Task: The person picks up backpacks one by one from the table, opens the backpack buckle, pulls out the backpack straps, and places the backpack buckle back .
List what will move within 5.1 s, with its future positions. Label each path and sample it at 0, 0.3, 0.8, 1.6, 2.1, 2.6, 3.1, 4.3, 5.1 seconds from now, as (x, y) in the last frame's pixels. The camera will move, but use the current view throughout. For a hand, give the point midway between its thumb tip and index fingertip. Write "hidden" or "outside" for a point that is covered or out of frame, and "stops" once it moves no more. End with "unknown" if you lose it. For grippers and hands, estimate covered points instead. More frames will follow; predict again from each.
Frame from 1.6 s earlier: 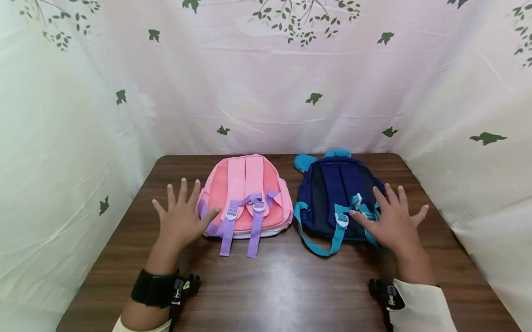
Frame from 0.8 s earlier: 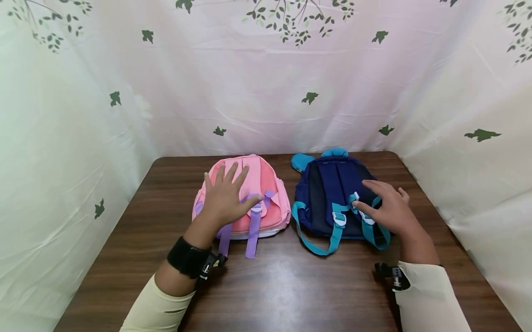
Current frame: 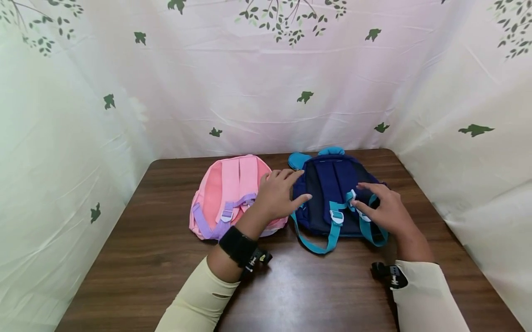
left hand: (312, 184) (328, 186) (344, 188) (355, 193) (357, 193) (354, 195) (351, 198) stops

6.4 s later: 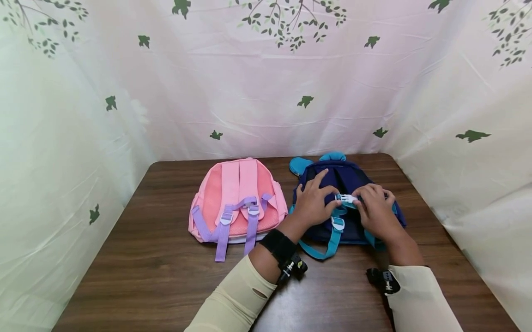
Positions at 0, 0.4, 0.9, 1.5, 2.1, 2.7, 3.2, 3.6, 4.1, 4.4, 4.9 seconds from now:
white pronged buckle clip: (343, 198) (337, 195) (333, 193) (331, 191) (332, 192) (333, 192) (334, 193) (337, 195) stops
left hand: (346, 198) (340, 195) (335, 194) (334, 192) unknown
right hand: (359, 200) (361, 198) (361, 201) (359, 206) (357, 207) (349, 205) (349, 207) (348, 207) (347, 207) stops

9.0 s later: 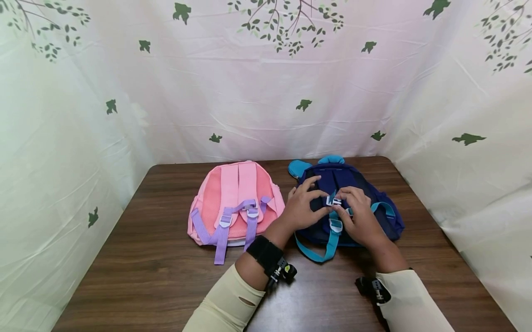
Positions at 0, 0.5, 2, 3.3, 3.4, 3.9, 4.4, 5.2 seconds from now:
left hand: (336, 204) (335, 205) (333, 206) (328, 202) (329, 202) (325, 203) (317, 204) (302, 205)

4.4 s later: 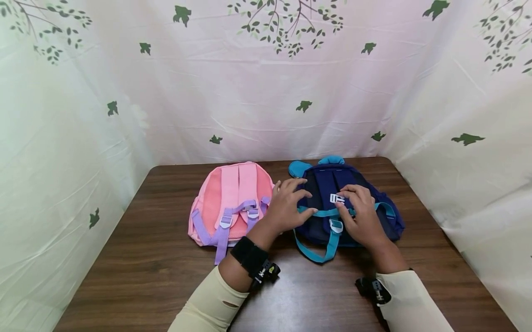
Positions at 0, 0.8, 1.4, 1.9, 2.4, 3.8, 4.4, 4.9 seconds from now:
left hand: (318, 204) (302, 206) (292, 203) (278, 202) (264, 201) (240, 204) stops
right hand: (344, 201) (345, 201) (347, 199) (345, 199) (341, 200) (288, 194) (270, 197) (268, 199)

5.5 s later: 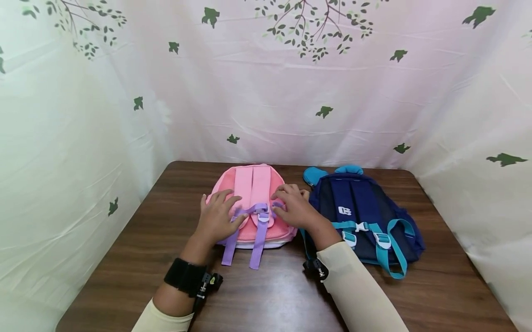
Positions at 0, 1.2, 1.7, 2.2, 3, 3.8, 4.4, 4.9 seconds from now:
right hand: (275, 206) (271, 208) (266, 204) (259, 202) (257, 204) (252, 211) stops

